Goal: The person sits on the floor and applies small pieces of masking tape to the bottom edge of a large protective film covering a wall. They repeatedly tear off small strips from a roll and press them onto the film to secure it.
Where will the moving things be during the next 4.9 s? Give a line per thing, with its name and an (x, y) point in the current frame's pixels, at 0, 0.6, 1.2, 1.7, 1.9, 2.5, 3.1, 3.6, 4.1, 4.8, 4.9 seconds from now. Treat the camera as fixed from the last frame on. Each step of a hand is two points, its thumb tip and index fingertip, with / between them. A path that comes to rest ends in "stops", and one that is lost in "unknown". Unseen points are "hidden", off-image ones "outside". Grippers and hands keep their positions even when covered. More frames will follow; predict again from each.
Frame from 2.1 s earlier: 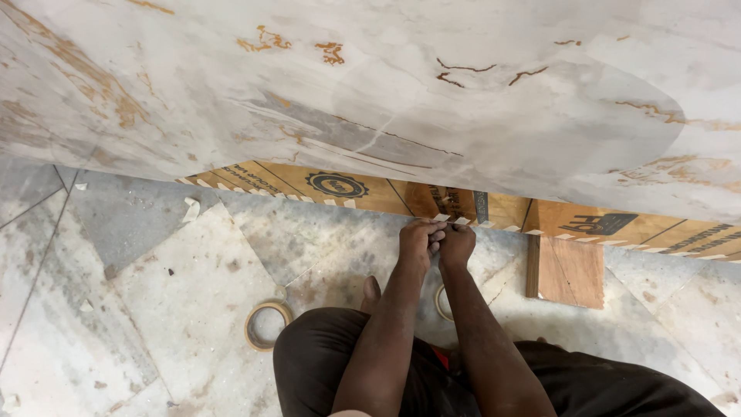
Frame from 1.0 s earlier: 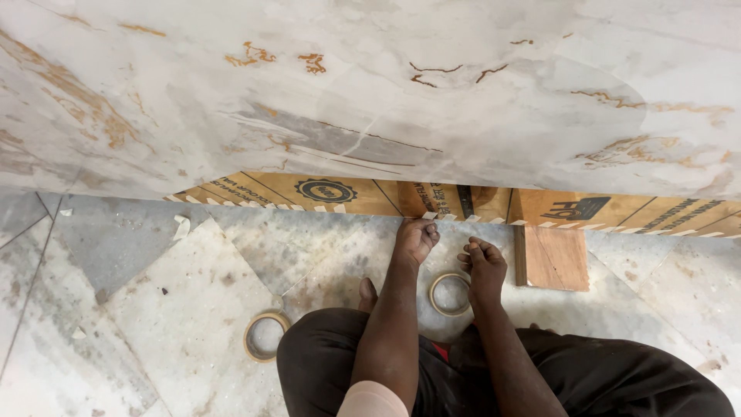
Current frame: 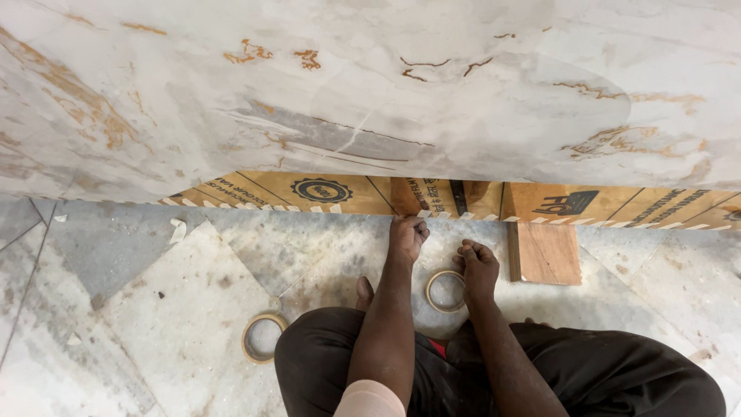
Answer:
masking tape roll: (447, 291) (447, 291) (447, 291) (448, 288) (456, 265) (457, 284) (467, 278) (455, 265) (473, 269) (464, 268) (467, 263)
left hand: (422, 218)/(417, 210) (421, 218)/(419, 213) (421, 218)/(415, 207) (432, 225)/(434, 229) (439, 250)/(431, 249) (441, 268)/(448, 272) (463, 300)/(462, 286) (463, 292)/(452, 280) (458, 288)/(456, 273) (456, 259)/(455, 240) (459, 269)/(454, 248)
right hand: (466, 246)/(464, 242) (463, 247)/(460, 244) (461, 248)/(459, 244) (456, 273)/(459, 268) (465, 265)/(468, 262) (478, 303)/(472, 292) (474, 304)/(475, 288) (486, 290)/(482, 275) (474, 287)/(483, 275) (460, 292)/(472, 282) (460, 286)/(473, 276)

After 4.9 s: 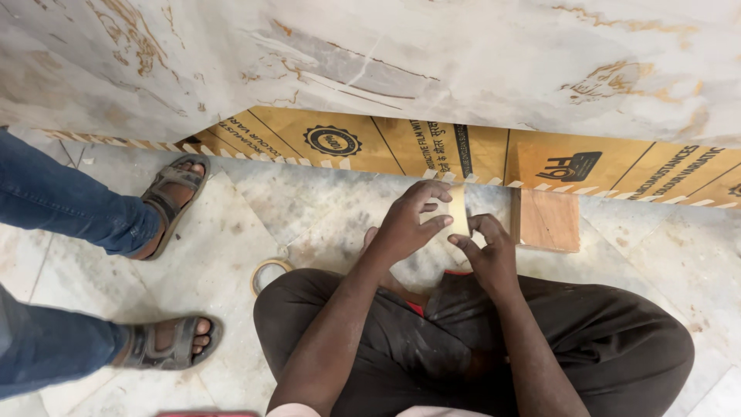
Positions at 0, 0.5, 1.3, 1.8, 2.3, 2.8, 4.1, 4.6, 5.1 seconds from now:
left hand: (449, 218)/(446, 197) (453, 214)/(445, 204) (451, 216)/(445, 206) (452, 217)/(447, 206) (448, 212)/(446, 204) (439, 214)/(437, 208) (443, 210)/(434, 205) (438, 201)/(428, 197) (435, 205)/(438, 189)
right hand: (451, 238)/(464, 229) (447, 234)/(468, 229) (447, 235)/(468, 231) (449, 235)/(468, 230) (449, 235)/(469, 231) (445, 238)/(462, 229) (445, 235)/(454, 227) (450, 229)/(459, 211) (454, 226)/(461, 210)

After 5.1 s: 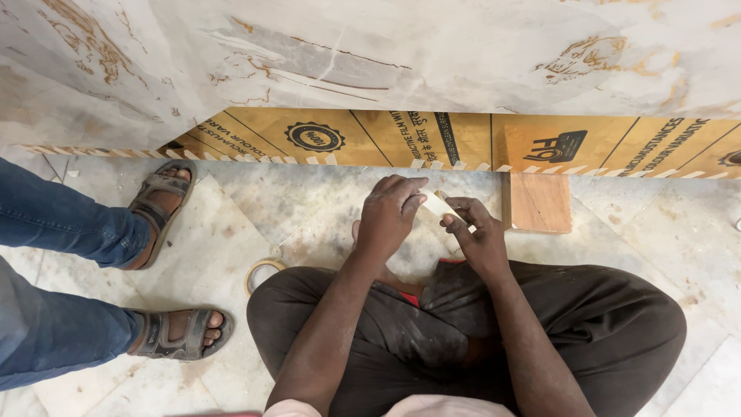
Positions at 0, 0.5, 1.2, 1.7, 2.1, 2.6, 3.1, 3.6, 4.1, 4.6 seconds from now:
masking tape roll: (449, 212) (448, 210) (453, 207) (453, 211) (461, 218) (445, 251) stops
small masking tape strip: hidden hidden hidden hidden (392, 207) (399, 198) (405, 192) (395, 179) hidden hidden
left hand: (423, 197)/(426, 181) (424, 198)/(419, 194) (419, 193)/(415, 192) (429, 201)/(425, 199) (418, 197)/(415, 194) (416, 199)/(415, 192) (399, 183)/(401, 177) (390, 171)/(390, 168) (396, 168)/(396, 164) (398, 166)/(396, 165)
right hand: (445, 217)/(451, 201) (451, 213)/(454, 205) (451, 210)/(452, 216) (455, 208)/(453, 213) (465, 207)/(462, 211) (434, 201)/(432, 204) (409, 200)/(409, 198) (395, 191)/(395, 195) (397, 181)/(395, 181) (399, 176)/(395, 178)

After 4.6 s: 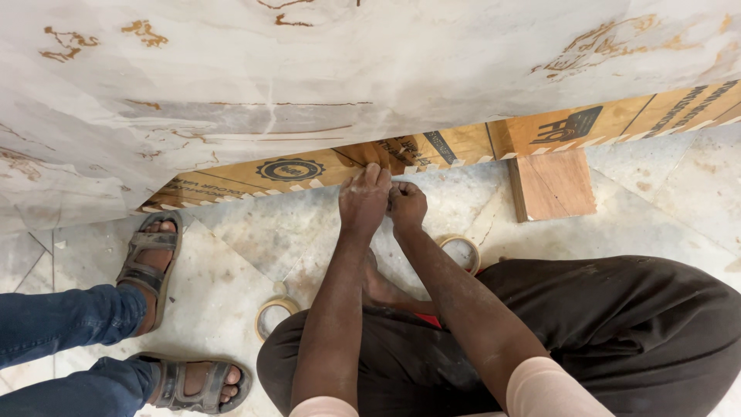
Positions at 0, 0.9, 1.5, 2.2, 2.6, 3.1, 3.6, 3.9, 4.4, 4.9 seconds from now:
small masking tape strip: hidden hidden (390, 183) (378, 180) (377, 182) (374, 185) (376, 185) (378, 183) (375, 180) (374, 178)
left hand: (385, 183)/(383, 183) (381, 183)/(381, 182) (379, 175)/(373, 181) (387, 182)/(366, 200) (386, 185)/(365, 198) (382, 181)/(364, 203) (380, 183)/(386, 196) (376, 186)/(386, 187) (378, 189)/(385, 184) (381, 188)/(380, 188)

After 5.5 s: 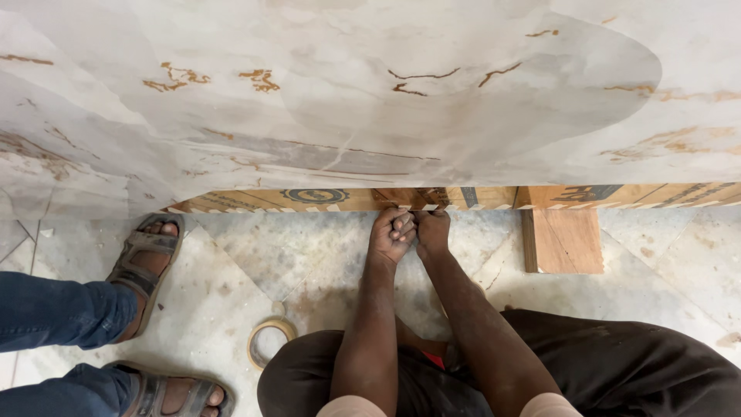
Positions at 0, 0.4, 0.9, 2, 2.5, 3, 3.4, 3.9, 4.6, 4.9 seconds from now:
masking tape roll: (465, 301) (465, 301) (465, 301) (476, 322) (455, 289) (452, 291) (459, 279) (440, 282) (442, 284) (447, 278)
small masking tape strip: (404, 207) (404, 209) (400, 218) (406, 223) stops
left hand: (402, 208)/(399, 210) (402, 205)/(400, 209) (392, 210)/(389, 214) (473, 297)/(455, 278) (438, 269)/(429, 263) (418, 258)/(427, 261) (435, 271)/(443, 265) (416, 251)/(430, 254) (427, 260)/(433, 255) (432, 266)/(439, 255)
right hand: (415, 207)/(416, 203) (421, 211)/(419, 207) (451, 242)/(448, 235) (503, 231)/(526, 210) (495, 263)/(485, 251) (469, 289)/(472, 262) (477, 261)/(467, 252) (454, 290)/(449, 278) (452, 298)/(448, 285) (452, 291)/(451, 279)

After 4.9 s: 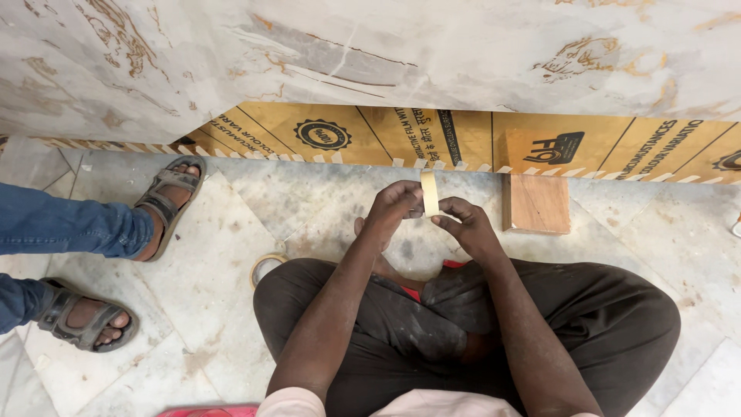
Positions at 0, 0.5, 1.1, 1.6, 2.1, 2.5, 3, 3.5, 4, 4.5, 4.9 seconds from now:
masking tape roll: (430, 192) (430, 197) (440, 192) (443, 190) (444, 190) (445, 191) (445, 191) (437, 196) (436, 200) (429, 201) (420, 203)
left hand: (418, 193)/(425, 189) (412, 205)/(421, 194) (424, 202)/(418, 191) (426, 199)/(423, 189) (427, 199)/(424, 190) (429, 200)/(426, 187) (428, 200)/(425, 187) (418, 195)/(418, 187) (416, 202)/(417, 194) (422, 201)/(417, 181) (406, 186)/(403, 183)
right hand: (434, 221)/(434, 211) (447, 206)/(458, 178) (431, 219)/(443, 203) (430, 217)/(442, 203) (430, 216)/(442, 203) (430, 216)/(442, 203) (429, 216)/(443, 203) (426, 220)/(438, 206) (423, 227)/(433, 211) (420, 224)/(433, 201) (420, 221)/(427, 207)

